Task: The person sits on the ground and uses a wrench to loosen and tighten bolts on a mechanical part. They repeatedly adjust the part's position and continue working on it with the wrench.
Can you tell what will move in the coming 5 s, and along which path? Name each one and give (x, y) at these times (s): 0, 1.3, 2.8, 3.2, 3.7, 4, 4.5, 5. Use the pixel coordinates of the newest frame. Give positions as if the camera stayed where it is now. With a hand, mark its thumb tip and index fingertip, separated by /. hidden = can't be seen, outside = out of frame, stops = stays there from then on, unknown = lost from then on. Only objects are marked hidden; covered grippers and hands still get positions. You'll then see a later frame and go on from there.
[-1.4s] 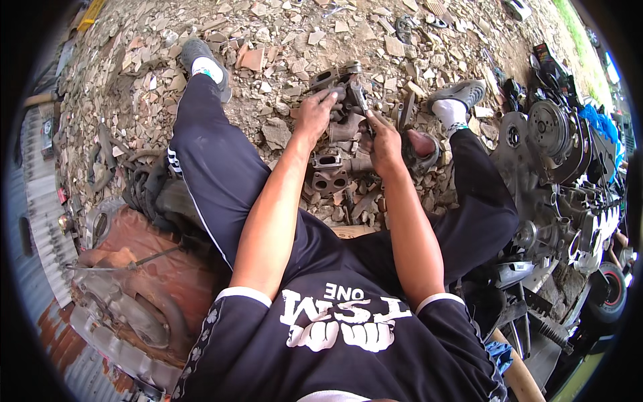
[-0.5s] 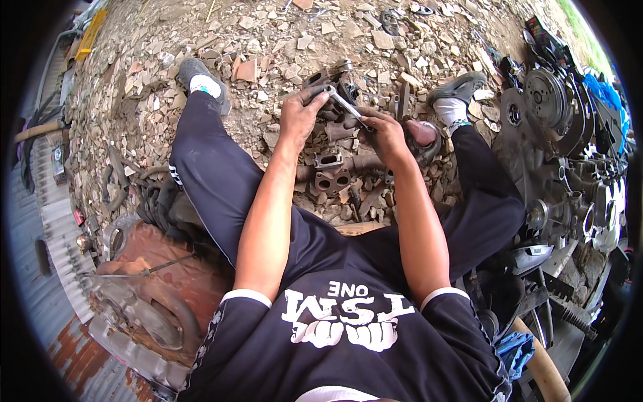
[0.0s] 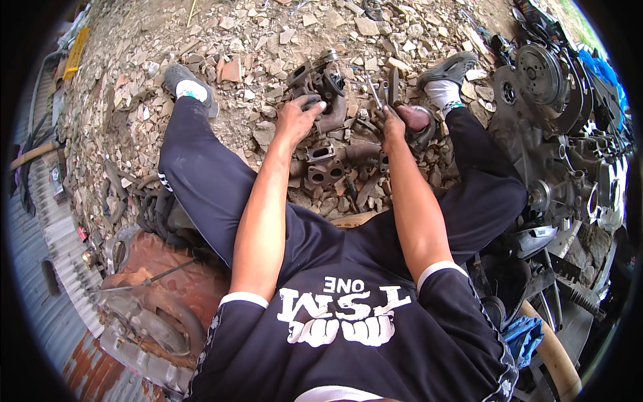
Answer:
rusty exhaust manifold: (332, 160) (332, 160) (332, 160) (332, 160) (330, 161) (329, 176) (325, 172) (325, 172)
silver compressor housing: (420, 128) (420, 126) (411, 122) (389, 90) stops
flat rusty metal blade: (393, 86) (393, 86) (374, 99) (358, 79) stops
reddish curved scrap piece: (413, 117) (413, 114) (349, 75) stops
small silver wrench: (375, 94) (364, 87) hidden hidden hidden hidden hidden hidden
dark steel wrench: hidden hidden hidden hidden (357, 140) (357, 140) (356, 140) (336, 109)
left hand: (322, 106)/(317, 99) (323, 109)/(317, 105) (326, 112)/(318, 107) (329, 113)/(320, 108) (336, 114)/(326, 108) (340, 114)/(331, 108) (329, 115)/(316, 109) (306, 117)/(294, 101)
right hand: (384, 107)/(382, 103) (386, 119)/(401, 112) (418, 131)/(414, 141) (384, 111)/(385, 107) (374, 152)/(377, 149) (377, 168)/(378, 167) (374, 144)/(378, 151) (339, 120)/(340, 112)

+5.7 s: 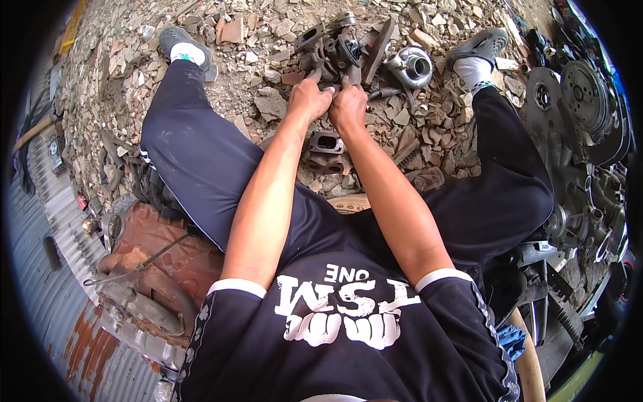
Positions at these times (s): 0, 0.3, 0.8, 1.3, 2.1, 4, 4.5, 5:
dark steel wrench: (345, 78) (350, 85) (356, 74) (349, 80) (340, 77) (363, 104) stops
long silver wrench: (410, 99) (410, 99) (410, 99) (410, 99) (410, 99) (400, 94) (387, 93) (380, 78)
left hand: (333, 89)/(319, 71) (327, 84)/(318, 72) (349, 72)/(351, 69) (337, 78)/(332, 60) (329, 84)/(318, 66) (335, 89)/(320, 75) stops
right hand: (335, 89)/(345, 80) (357, 85)/(353, 80) (370, 68)/(374, 61) (361, 81)/(364, 80) (335, 94)/(347, 82) (394, 101)/(407, 101) (383, 102)/(380, 109) (369, 92)/(361, 97)

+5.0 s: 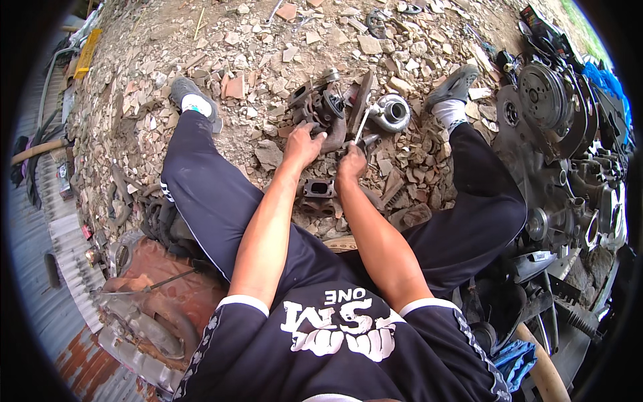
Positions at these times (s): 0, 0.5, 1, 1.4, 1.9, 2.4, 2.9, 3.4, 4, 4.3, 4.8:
flat rusty metal blade: (361, 100) (361, 100) (361, 100) (361, 100) (361, 100) (361, 100) (361, 100) (361, 100) (348, 73) (350, 60) (350, 60)
reddish curved scrap piece: (352, 93) (352, 93) (352, 93) (352, 93) (352, 93) (352, 93) (352, 93) (352, 93) (368, 79) stops
long silver wrench: (362, 127) (406, 127) (407, 134) stops
left hand: (324, 135)/(312, 124) (325, 136)/(310, 126) (326, 136)/(313, 125) (328, 135)/(315, 125) (324, 140)/(310, 129) (335, 177)/(333, 156) (327, 209)/(334, 177) (327, 210)/(332, 176) (327, 210)/(330, 179) (327, 210)/(332, 178) (331, 183)/(324, 161)
right hand: (355, 140)/(349, 146) (399, 137)/(401, 140) (396, 146)/(398, 144) (377, 126)/(379, 122) (362, 131)/(369, 121) (372, 163)/(382, 155) (369, 164)/(378, 159) (378, 146)/(389, 144) (361, 104)/(364, 93) (365, 127)/(366, 123) (347, 125)/(353, 125)

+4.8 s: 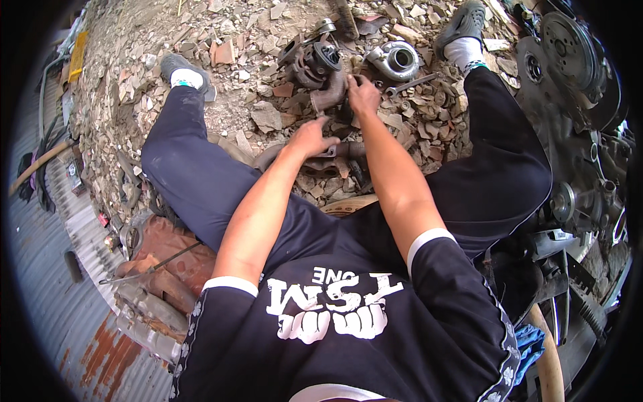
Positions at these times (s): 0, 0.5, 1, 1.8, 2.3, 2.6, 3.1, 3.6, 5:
shiny combination wrench: hidden hidden hidden outside outside outside outside (268, 29) (350, 74)
left hand: (335, 141)/(326, 118) (312, 111)/(309, 102) (339, 118)/(340, 102) (278, 67)/(263, 54) (256, 48)/(250, 52) (257, 58)/(252, 61) (266, 56)/(260, 59) (265, 48)/(262, 51) (322, 95)/(319, 78)
right hand: (349, 78)/(356, 78) (341, 92)/(347, 86) (367, 83)/(365, 80) (359, 53)/(360, 46) (297, 0)/outside outside outside (277, 41)/(283, 39) (372, 92)/(364, 78)

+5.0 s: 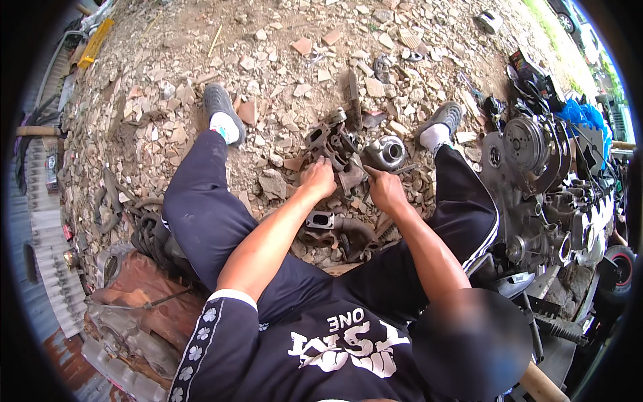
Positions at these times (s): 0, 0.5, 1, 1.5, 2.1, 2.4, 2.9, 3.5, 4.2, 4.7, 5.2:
shiny combination wrench: (359, 161) (358, 163) (351, 165) (351, 165) (351, 164) (355, 167) (348, 161) stops
left hand: (329, 175)/(327, 159) (329, 176)/(325, 171) (332, 175)/(325, 167) (332, 176)/(324, 165) (334, 182)/(323, 159) (337, 180)/(324, 159) (336, 179)/(326, 170) (328, 180)/(325, 163) (325, 186)/(326, 160) (327, 188)/(326, 162) (328, 180)/(328, 160)
right hand: (374, 178)/(368, 165) (370, 178)/(364, 166) (364, 188)/(357, 170) (364, 180)/(357, 167) (366, 179)/(357, 165) (368, 187)/(360, 170) (355, 173)/(351, 161) (351, 171)/(346, 157) (353, 176)/(346, 159) (354, 175)/(349, 158) (353, 165)/(350, 159)

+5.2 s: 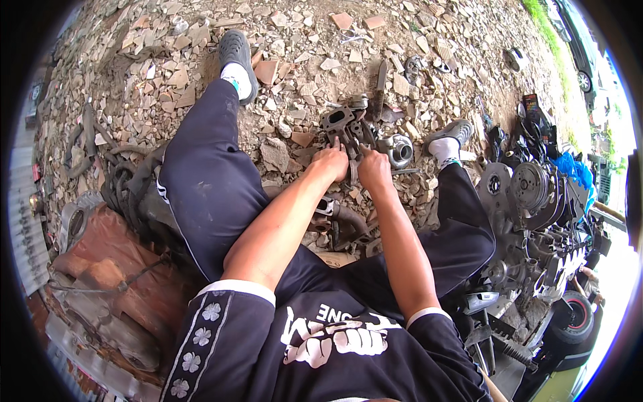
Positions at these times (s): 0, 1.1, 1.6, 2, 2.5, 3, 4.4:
shiny combination wrench: (360, 147) (361, 147) (363, 151) (363, 146) (364, 147) (360, 147) (377, 187)
left hand: (336, 164)/(338, 144) (336, 170)/(343, 145) (338, 173)/(343, 146) (338, 169)/(344, 146) (342, 169)/(344, 146) (337, 173)/(342, 144) (297, 205)/(298, 188)
right hand: (367, 157)/(363, 150) (369, 165)/(365, 147) (367, 166)/(366, 149) (368, 156)/(365, 146) (368, 161)/(364, 148) (368, 167)/(363, 147) (348, 219)/(354, 211)

